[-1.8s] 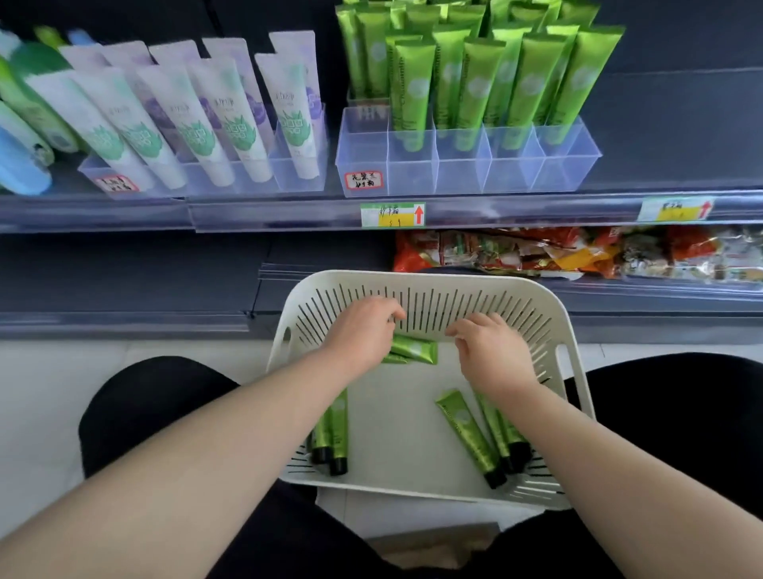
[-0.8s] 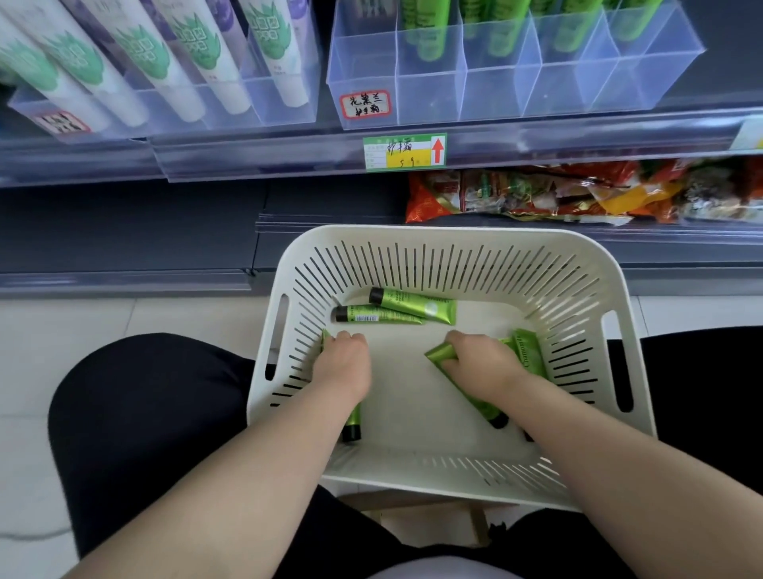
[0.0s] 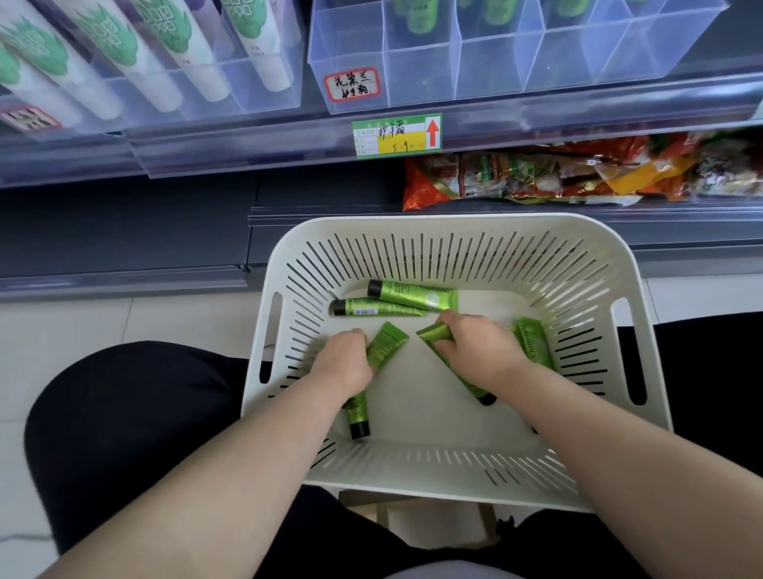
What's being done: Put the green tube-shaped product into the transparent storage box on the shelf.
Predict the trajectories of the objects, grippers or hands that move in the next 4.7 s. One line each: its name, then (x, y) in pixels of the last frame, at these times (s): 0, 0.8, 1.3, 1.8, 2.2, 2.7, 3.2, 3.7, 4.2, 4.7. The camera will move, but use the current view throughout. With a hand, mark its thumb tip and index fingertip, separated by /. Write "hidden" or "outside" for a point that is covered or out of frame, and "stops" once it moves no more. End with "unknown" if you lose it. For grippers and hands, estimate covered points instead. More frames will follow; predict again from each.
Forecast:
green tube with black cap: (379, 351) (391, 319) (377, 50) outside outside outside stops
green tube with black cap: (457, 364) (469, 327) (528, 89) outside outside outside outside stops
left hand: (370, 364)/(363, 343) (398, 303)/(398, 290) outside outside outside outside outside outside (361, 254)/(392, 244) (370, 323)/(385, 314)
right hand: (436, 335)/(436, 317) (455, 297)/(453, 284) (530, 12)/outside outside outside outside outside outside (497, 253)/(479, 229) (516, 352)/(511, 323)

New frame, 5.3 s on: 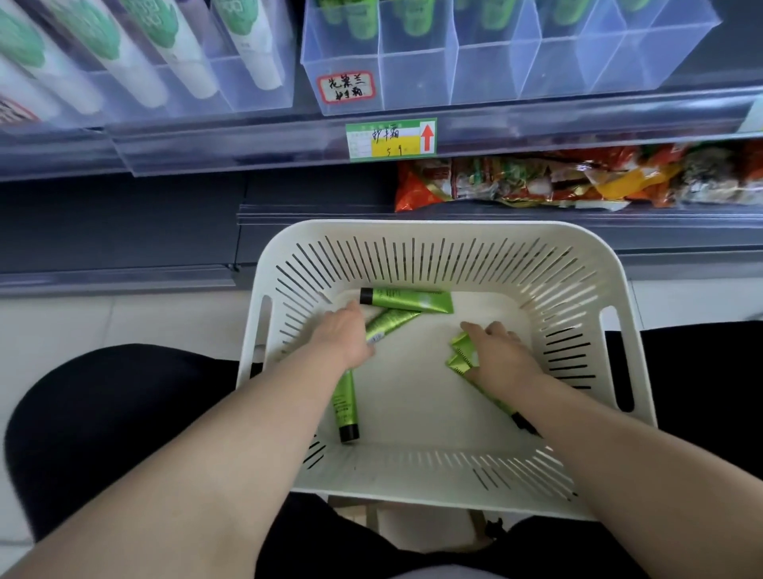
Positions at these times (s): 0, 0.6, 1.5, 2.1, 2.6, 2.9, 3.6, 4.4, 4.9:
green tube with black cap: (381, 327) (418, 366) (404, 246) outside outside outside (606, 4) stops
green tube with black cap: (472, 356) (479, 398) (488, 254) outside outside outside outside stops
left hand: (371, 345)/(357, 316) (405, 383)/(411, 341) (405, 221)/(403, 207) outside outside outside (531, 24)/(542, 9) (388, 323)/(396, 313) (387, 322)/(409, 284)
right hand: (466, 369)/(465, 321) (466, 353)/(467, 338) (508, 236)/(497, 217) outside outside outside (628, 102)/(605, 35) (484, 355)/(472, 331) (466, 362)/(457, 345)

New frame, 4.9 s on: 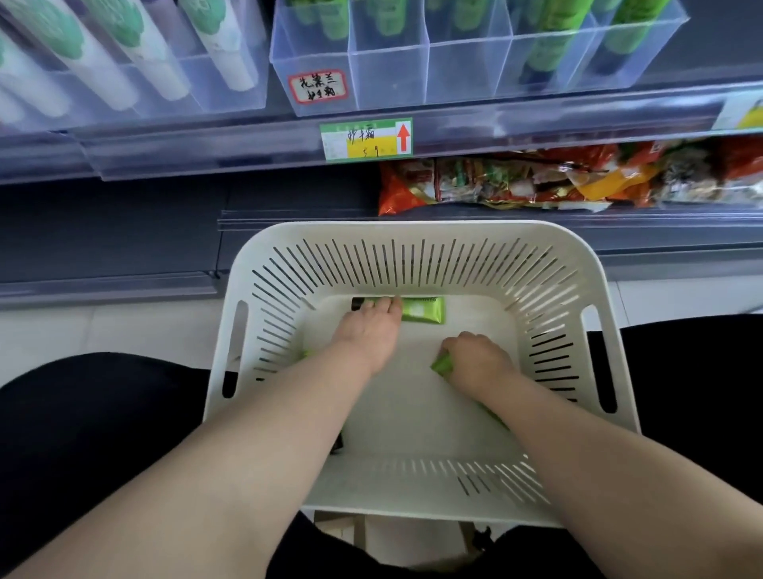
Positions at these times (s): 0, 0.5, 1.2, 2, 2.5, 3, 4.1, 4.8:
green tube with black cap: (403, 309) (406, 320) (384, 317) (363, 15) outside outside outside outside
green tube with black cap: (465, 384) (467, 355) (461, 330) outside outside outside outside outside
green tube with black cap: (335, 439) (335, 439) (335, 439) (335, 439) (335, 439) (335, 439) (335, 439) (322, 418)
left hand: (371, 327)/(394, 288) (377, 330)/(386, 306) (398, 322)/(384, 300) outside outside outside (341, 238)/(358, 229) (316, 368)/(323, 343)
right hand: (453, 367)/(444, 350) (456, 331)/(452, 317) (445, 294)/(439, 289) outside outside outside (423, 263)/(392, 236) (415, 340)/(396, 330)

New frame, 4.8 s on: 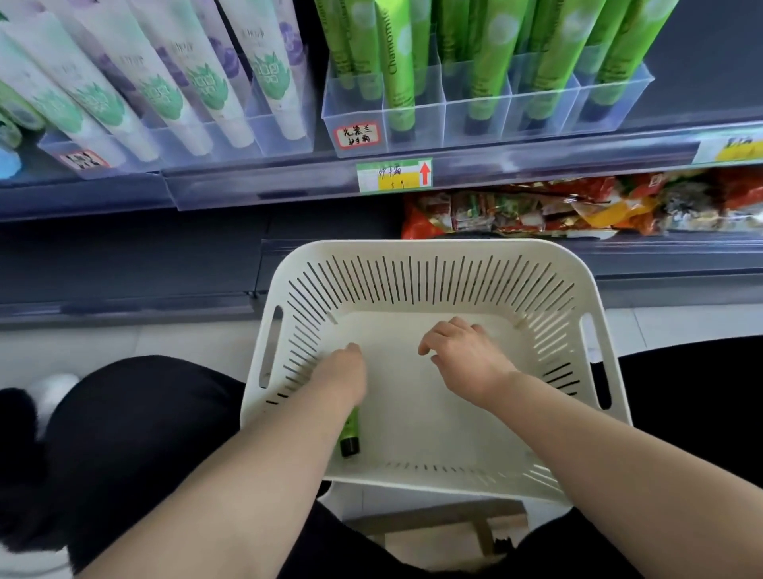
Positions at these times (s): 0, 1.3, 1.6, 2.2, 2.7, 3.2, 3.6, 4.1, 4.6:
green tube with black cap: (628, 54) (628, 54) (628, 54) (628, 54) (628, 54) (628, 54) (649, 18) outside outside
green tube with black cap: (349, 420) (397, 283) (375, 154) (356, 32) (369, 78) stops
left hand: (343, 377)/(350, 356) (408, 260)/(399, 263) (382, 115)/(375, 94) outside outside outside outside outside outside
right hand: (434, 351)/(417, 342) (459, 256)/(426, 249) (498, 154)/(464, 134) (503, 65)/(471, 50) (605, 38)/(579, 24) (737, 1)/outside outside outside outside

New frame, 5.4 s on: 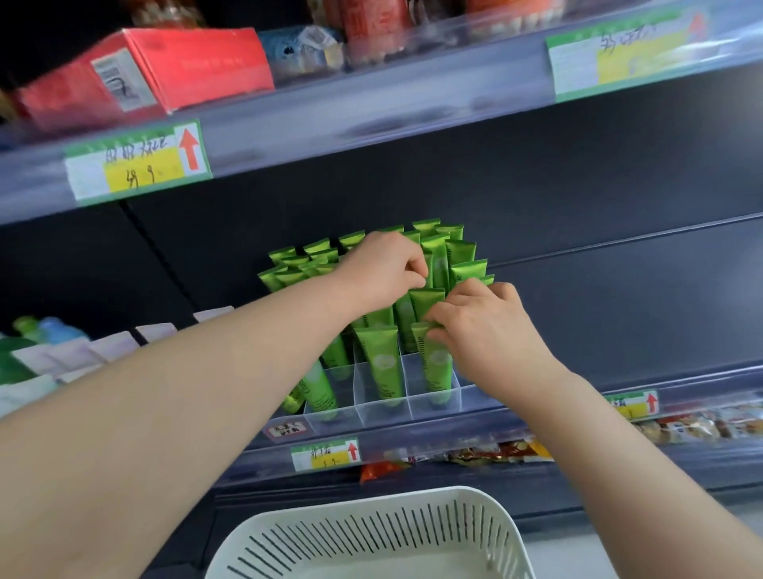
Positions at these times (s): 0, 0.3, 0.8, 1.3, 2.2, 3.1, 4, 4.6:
green tube with black cap: (384, 364) (384, 364) (384, 364) (384, 364) (385, 365) (391, 388) stops
left hand: (424, 277)/(428, 277) (429, 295)/(432, 287) (432, 279)/(426, 285) (397, 266)/(406, 265) (374, 303)/(378, 295) (350, 275)/(355, 272) (301, 275)/(313, 271) (286, 292)/(296, 289)
right hand: (427, 322)/(431, 325) (430, 324)/(432, 316) (439, 307)/(434, 307) (449, 301)/(440, 303) (376, 333)/(375, 322) (382, 306)/(393, 315) (344, 312)/(334, 303) (309, 341)/(312, 342)

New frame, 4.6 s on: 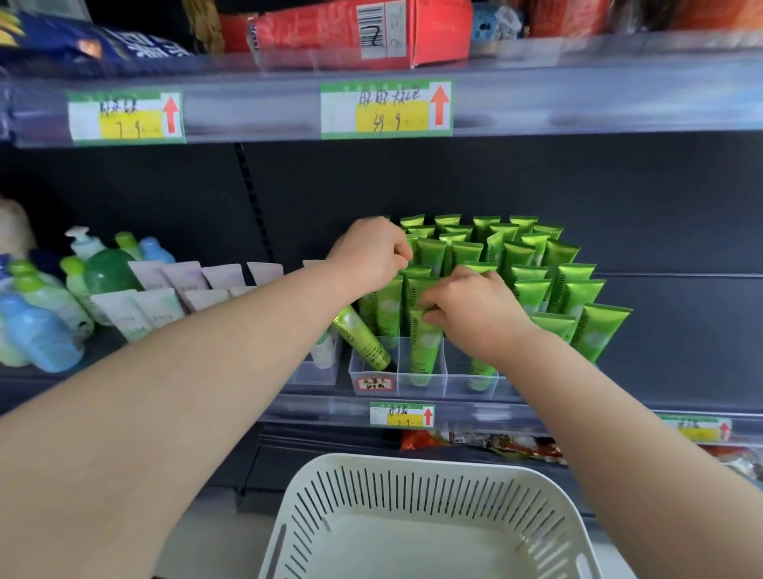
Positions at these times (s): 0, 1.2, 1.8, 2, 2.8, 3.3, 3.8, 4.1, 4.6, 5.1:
green tube with black cap: (360, 337) (360, 337) (360, 337) (360, 337) (357, 331) (378, 334) (383, 342) stops
left hand: (403, 257)/(411, 256) (429, 251)/(423, 260) (436, 256)/(443, 256) (427, 250)/(433, 248) (317, 284)/(330, 285) (379, 297)/(378, 294) (394, 306)/(378, 304) (382, 276)/(388, 270) (391, 262)/(383, 268) (376, 253)/(385, 251)
right hand: (425, 307)/(422, 308) (476, 288)/(449, 276) (476, 278)/(472, 288) (472, 275)/(463, 283) (401, 287)/(393, 291) (415, 290)/(398, 289) (431, 295)/(407, 287) (433, 291)/(410, 283) (433, 287)/(408, 276) (445, 280)/(432, 282)

